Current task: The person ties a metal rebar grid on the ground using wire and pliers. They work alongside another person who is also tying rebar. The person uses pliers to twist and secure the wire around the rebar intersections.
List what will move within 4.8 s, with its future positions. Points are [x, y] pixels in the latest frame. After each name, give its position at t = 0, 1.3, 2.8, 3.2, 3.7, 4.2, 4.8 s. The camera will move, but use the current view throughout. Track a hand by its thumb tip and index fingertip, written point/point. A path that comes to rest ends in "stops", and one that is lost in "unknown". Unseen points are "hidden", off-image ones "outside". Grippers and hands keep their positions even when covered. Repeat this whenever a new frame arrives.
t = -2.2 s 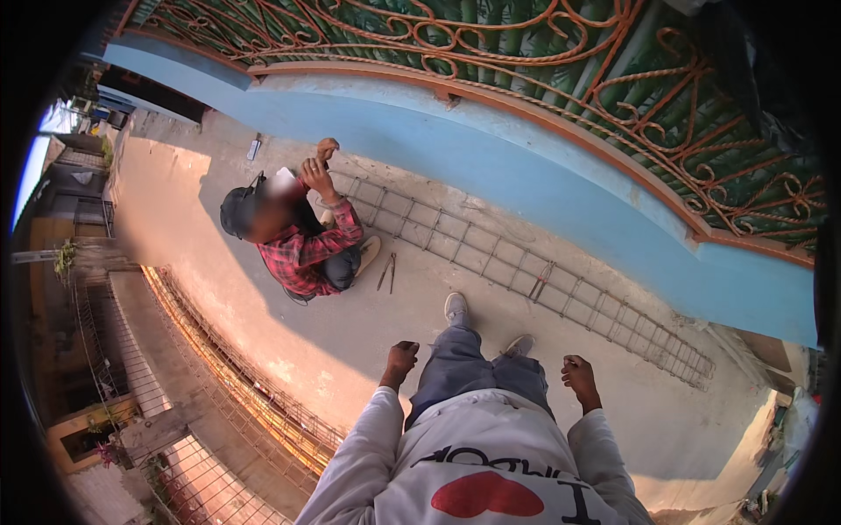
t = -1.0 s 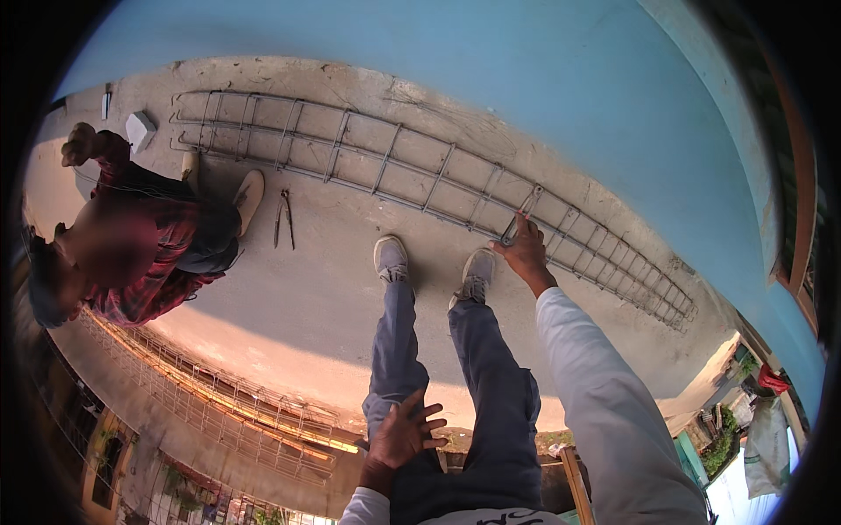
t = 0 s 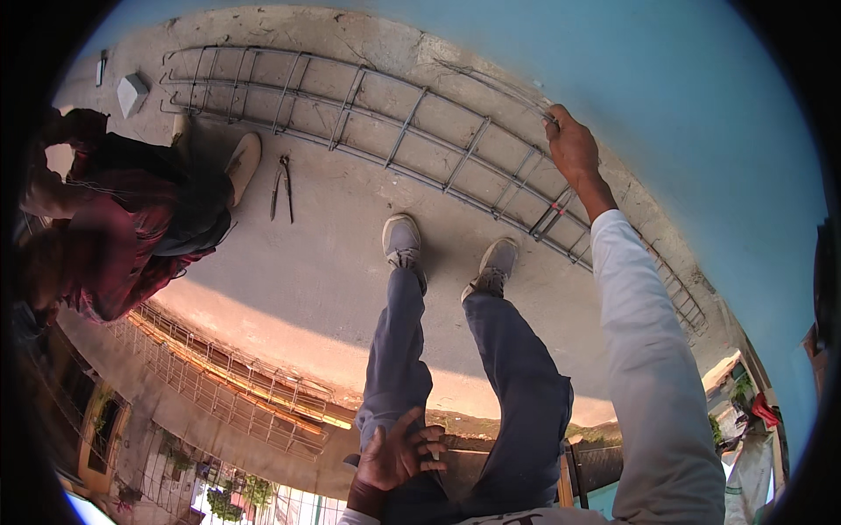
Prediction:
bundle of thin tie wires: [506, 89] outside outside outside hidden hidden hidden
left hand: [373, 426]/[420, 409] outside [500, 524]/[504, 512] [426, 394]/[430, 398] [368, 273]/[304, 231] outside unknown
right hand: [546, 122]/[549, 115] outside unknown

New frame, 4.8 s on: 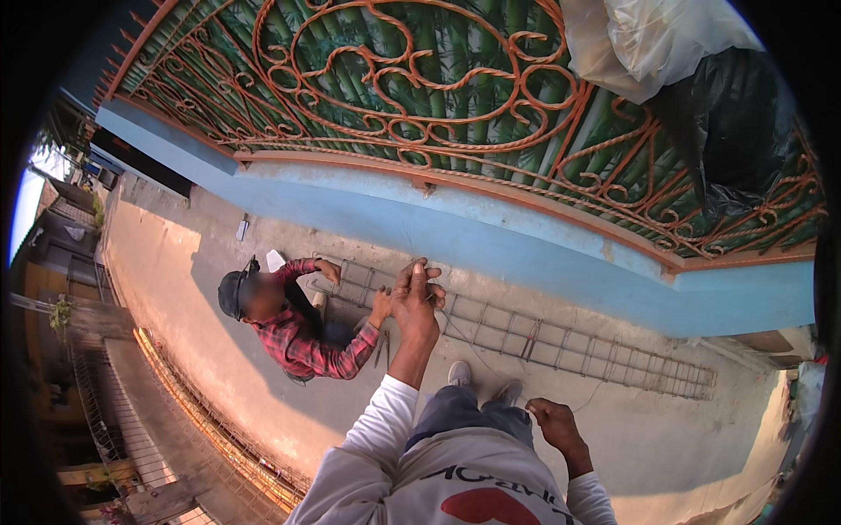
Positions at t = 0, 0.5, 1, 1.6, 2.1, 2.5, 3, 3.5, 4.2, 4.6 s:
long thin tie wire strands: [473, 352] [563, 360] [493, 350] [498, 340] [506, 345] [508, 350] [511, 356] [504, 354] stops
left hand: [418, 265]/[423, 258] [534, 361]/[539, 364] [501, 368]/[503, 370] [488, 337]/[497, 341] [494, 341]/[498, 344] [498, 350]/[502, 351] [497, 358]/[502, 355] [496, 351]/[501, 350] stops
right hand: [532, 409]/[530, 409] [588, 295]/[573, 284] [490, 323]/[485, 317] [517, 330]/[509, 323] [512, 349]/[514, 342] [517, 355]/[519, 349] [527, 353]/[527, 341] [512, 359]/[519, 351] [519, 362]/[524, 342] [516, 350]/[514, 348]

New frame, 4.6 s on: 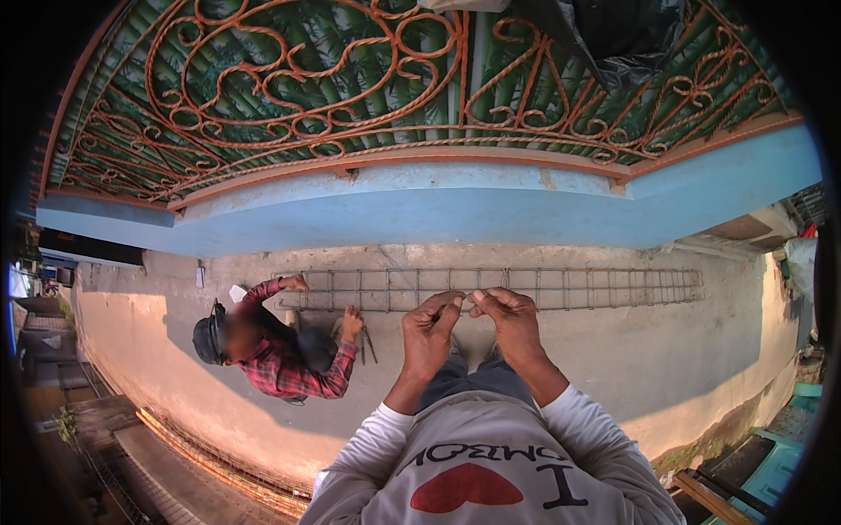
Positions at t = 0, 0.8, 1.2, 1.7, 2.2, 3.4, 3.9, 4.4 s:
long thin tie wire strands: [467, 301] [465, 297] [480, 301] [480, 304] [484, 303] [499, 297] [494, 304] [527, 306]
left hand: [458, 302]/[460, 297] [452, 296]/[457, 292] [465, 301]/[469, 296] [466, 304]/[468, 300] [467, 305]/[469, 301] [481, 298]/[488, 299] [477, 304]/[485, 302] [515, 308]/[520, 304]
right hand: [476, 298]/[473, 297] [479, 304]/[487, 291] [497, 296]/[492, 301] [496, 314]/[501, 295] [496, 310]/[498, 307] [517, 300]/[516, 295] [511, 297]/[508, 298] [546, 316]/[543, 287]

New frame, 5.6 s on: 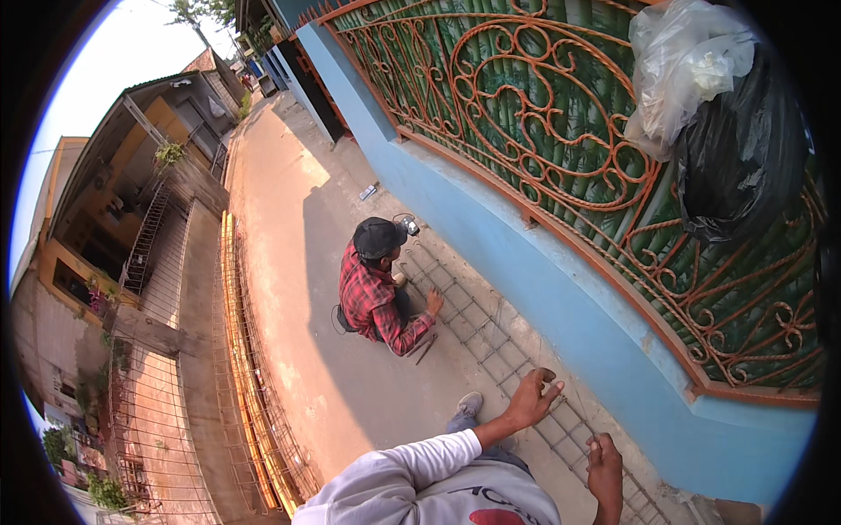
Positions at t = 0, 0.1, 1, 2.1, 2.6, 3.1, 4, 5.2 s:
long thin tie wire strands: [576, 413] [566, 420] [518, 409] [519, 381] [580, 428] [558, 405] [535, 398] [396, 364]
left hand: [560, 385]/[551, 372] [553, 373]/[554, 381] [516, 348]/[519, 350] [471, 282]/[496, 283] [591, 410]/[583, 418] [581, 369]/[556, 383] [553, 353]/[524, 371] [384, 318]/[380, 344]
right hand: [593, 447]/[589, 446] [580, 451]/[575, 451] [543, 457]/[537, 452] [567, 479]/[560, 474] [586, 453]/[587, 442] [555, 461]/[547, 466] [545, 450]/[532, 452] [436, 403]/[436, 402]

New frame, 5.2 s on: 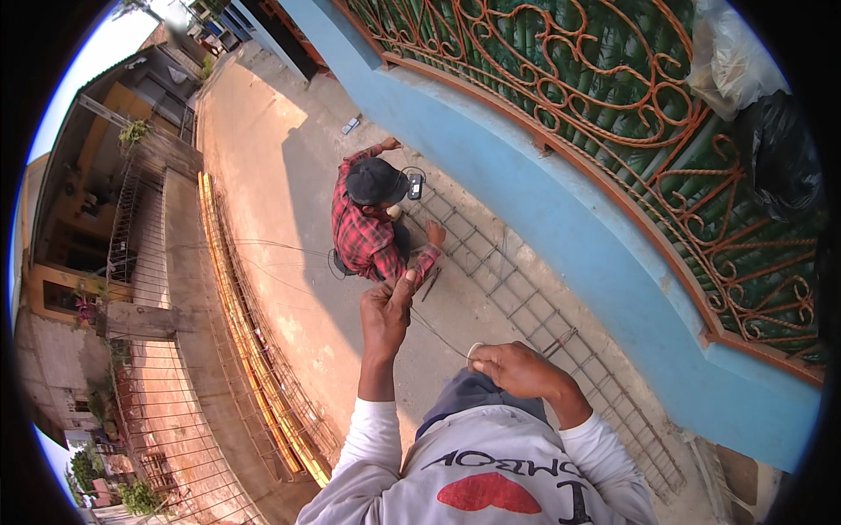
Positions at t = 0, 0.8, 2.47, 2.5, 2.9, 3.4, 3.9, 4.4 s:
long thin tie wire strands: [427, 323] [477, 315] [519, 386] [521, 387] [518, 385] [523, 386] [541, 369] [547, 375]
left hand: [409, 271]/[407, 303] [467, 279]/[465, 305] [486, 307]/[480, 344] [483, 308]/[478, 344] [485, 312]/[478, 347] [488, 310]/[477, 340] [494, 317]/[485, 346] [498, 310]/[488, 339]
right hand: [476, 363]/[473, 361] [488, 339]/[483, 333] [579, 433]/[580, 437] [578, 446]/[578, 449] [575, 428]/[571, 432] [587, 432]/[583, 437] [621, 392]/[615, 401] [625, 418]/[622, 421]

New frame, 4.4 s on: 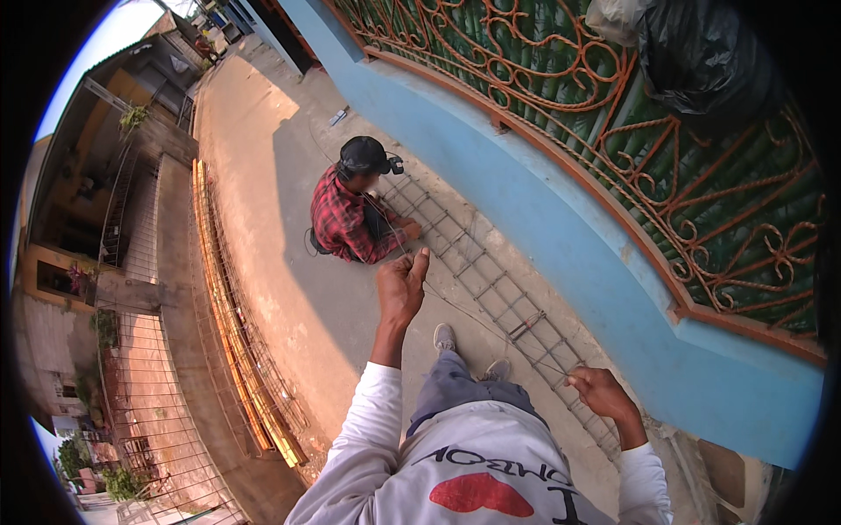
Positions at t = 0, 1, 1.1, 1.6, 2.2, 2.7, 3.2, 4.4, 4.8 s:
long thin tie wire strands: [476, 319] [506, 311] [504, 316] [521, 320] [506, 338] [507, 330] [492, 323] [524, 328] [504, 347]
left hand: [422, 249]/[416, 279] [501, 284]/[490, 310] [497, 283]/[483, 301] [503, 278]/[489, 299] [479, 275]/[464, 299] [466, 282]/[457, 306] [486, 287]/[473, 311] [498, 295]/[477, 316] [485, 285]/[470, 286]
right hand: [570, 376]/[570, 383] [520, 333]/[521, 326] [522, 343]/[525, 336] [553, 342]/[552, 345] [553, 377]/[554, 386] [568, 354]/[566, 353] [513, 345]/[512, 329] [543, 341]/[537, 350] [518, 372]/[514, 377]

